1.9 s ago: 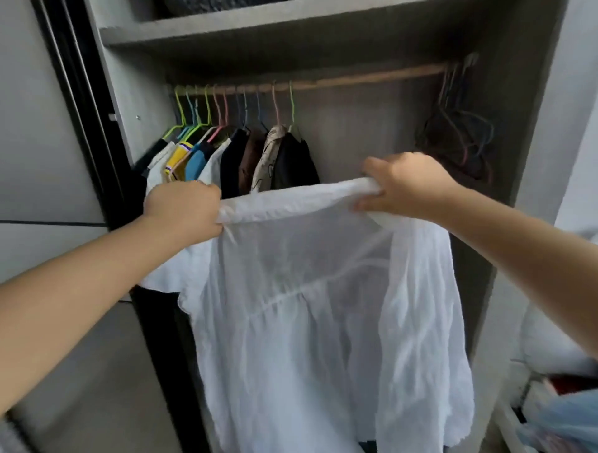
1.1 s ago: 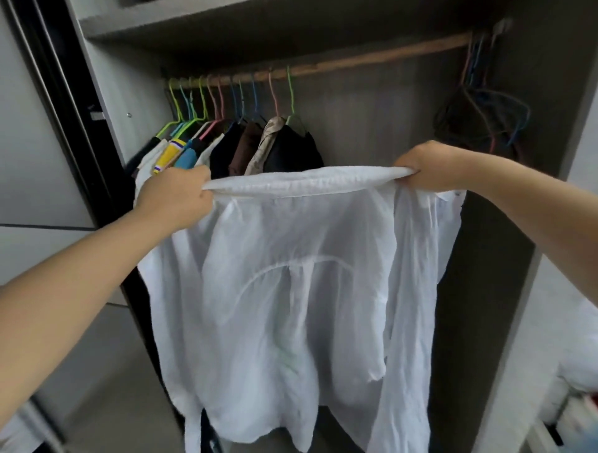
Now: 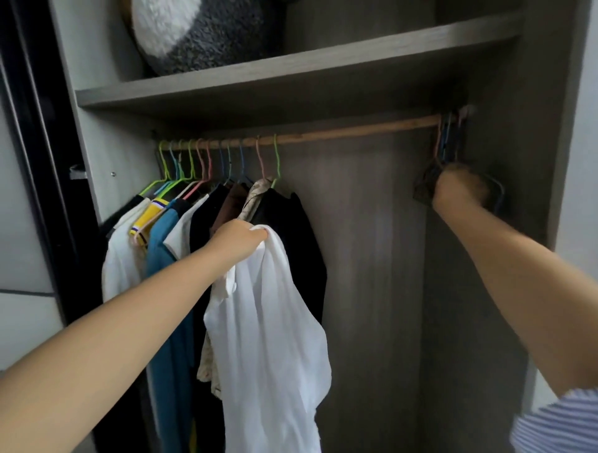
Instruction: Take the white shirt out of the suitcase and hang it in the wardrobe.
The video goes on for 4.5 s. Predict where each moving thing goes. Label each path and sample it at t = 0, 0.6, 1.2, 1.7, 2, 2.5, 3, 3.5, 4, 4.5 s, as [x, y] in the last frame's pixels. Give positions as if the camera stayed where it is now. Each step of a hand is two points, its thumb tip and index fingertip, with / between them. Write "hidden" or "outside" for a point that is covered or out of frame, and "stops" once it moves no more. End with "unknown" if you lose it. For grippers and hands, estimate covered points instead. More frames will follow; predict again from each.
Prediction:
white shirt: [269, 346] [256, 343] [218, 382] [185, 441] [197, 428] [233, 377] [250, 373] [229, 373] [221, 391] [232, 394]
pink wire hanger: [439, 159] [365, 182] [335, 254] [303, 293] [275, 303] [319, 277] [330, 289] [295, 244] [235, 269] [231, 293]
left hand: [261, 232]/[246, 239] [243, 235]/[241, 241] [200, 251]/[181, 264] [171, 275]/[148, 286] [202, 273]/[183, 286] [263, 227]/[247, 242] [286, 234]/[278, 259] [243, 227]/[242, 237] [196, 239]/[181, 260] [176, 252]/[164, 257]
right hand: [450, 184]/[460, 173] [372, 224]/[375, 235] [341, 232]/[327, 238] [292, 272]/[288, 287] [262, 284]/[260, 295] [334, 223]/[318, 236] [354, 223]/[331, 243] [283, 343]/[296, 340] [317, 327]/[323, 337] [320, 289]/[335, 292]

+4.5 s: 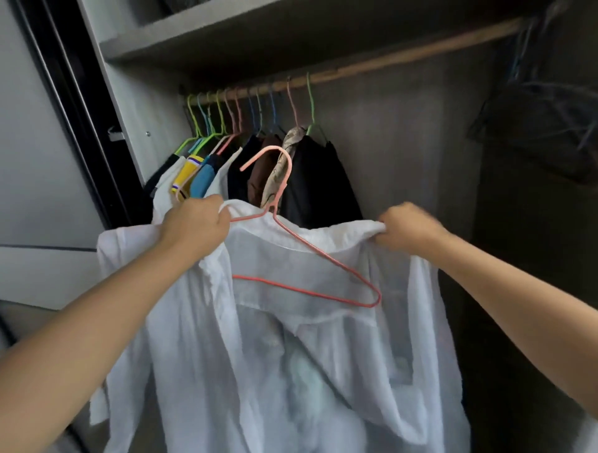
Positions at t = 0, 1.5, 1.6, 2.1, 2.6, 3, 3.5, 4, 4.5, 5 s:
white shirt: [285, 336] [351, 321] [355, 317] [395, 325] [411, 312] [379, 286] [500, 387] [454, 267] [378, 213] [347, 210]
pink wire hanger: [276, 243] [349, 214] [359, 214] [390, 216] [436, 186] [372, 138] [460, 250] [414, 106] [353, 72] [326, 102]
left hand: [219, 202]/[208, 209] [278, 181]/[276, 194] [288, 181]/[285, 195] [312, 200]/[303, 221] [377, 222]/[343, 246] [299, 168]/[279, 188] [325, 214]/[318, 199] [303, 184]/[288, 168] [304, 149]/[289, 144] [294, 157]/[282, 172]
right hand: [368, 236]/[385, 240] [399, 223]/[423, 235] [395, 215]/[414, 224] [426, 211]/[446, 219] [466, 199]/[498, 203] [419, 155]/[478, 165] [502, 215]/[525, 226] [450, 127]/[446, 142] [361, 99]/[361, 97] [323, 123]/[322, 123]

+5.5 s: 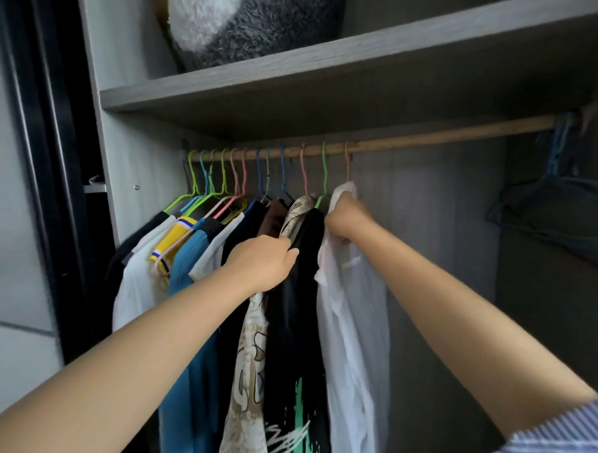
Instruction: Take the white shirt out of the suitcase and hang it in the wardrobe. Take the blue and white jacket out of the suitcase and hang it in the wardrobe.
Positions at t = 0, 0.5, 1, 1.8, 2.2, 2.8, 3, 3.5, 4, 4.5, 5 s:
white shirt: [353, 318] outside stops
left hand: [296, 244]/[279, 256] [203, 381]/[209, 351] unknown
right hand: [332, 216]/[341, 206] [308, 369]/[311, 342] unknown

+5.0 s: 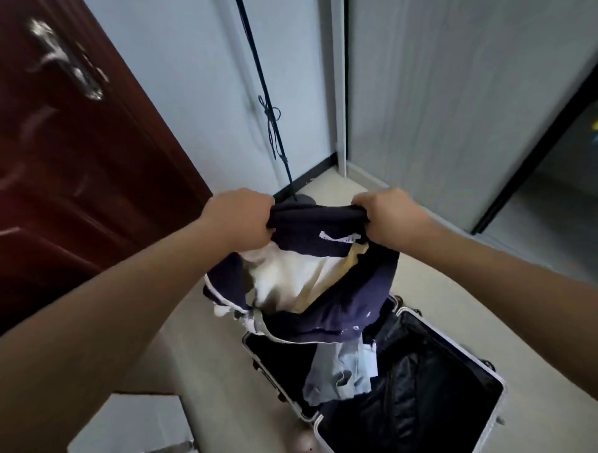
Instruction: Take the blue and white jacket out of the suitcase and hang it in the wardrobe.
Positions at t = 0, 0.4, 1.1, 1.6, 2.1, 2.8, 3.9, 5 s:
navy and white jacket: [304, 280] [362, 232] [585, 112] outside outside outside outside outside
left hand: [277, 221]/[268, 211] outside unknown

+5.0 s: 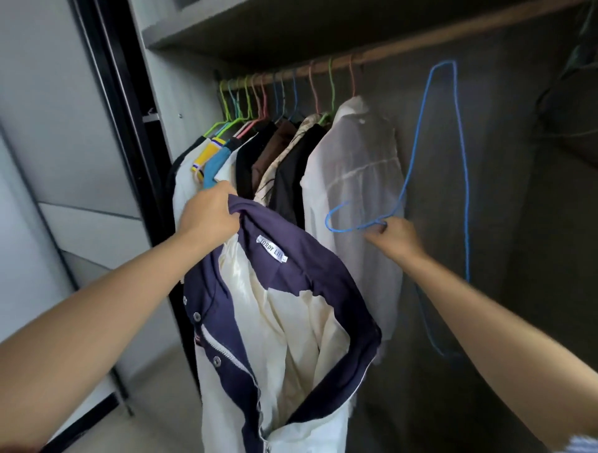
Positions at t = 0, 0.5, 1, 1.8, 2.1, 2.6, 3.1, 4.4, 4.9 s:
navy and white jacket: [276, 332] [167, 413] outside outside outside outside outside outside outside
blue wire hanger: [425, 215] [183, 277] [13, 407] hidden hidden hidden hidden outside outside
left hand: [230, 208]/[231, 200] [112, 239]/[104, 241] outside [123, 389]/[139, 383] [64, 301]/[57, 323] outside outside outside outside
right hand: [367, 232]/[381, 240] [284, 173]/[285, 238] [144, 354]/[153, 383] [168, 220]/[188, 209] [307, 227]/[304, 236] [244, 227]/[228, 291] [104, 400]/outside [80, 354]/[112, 372] outside

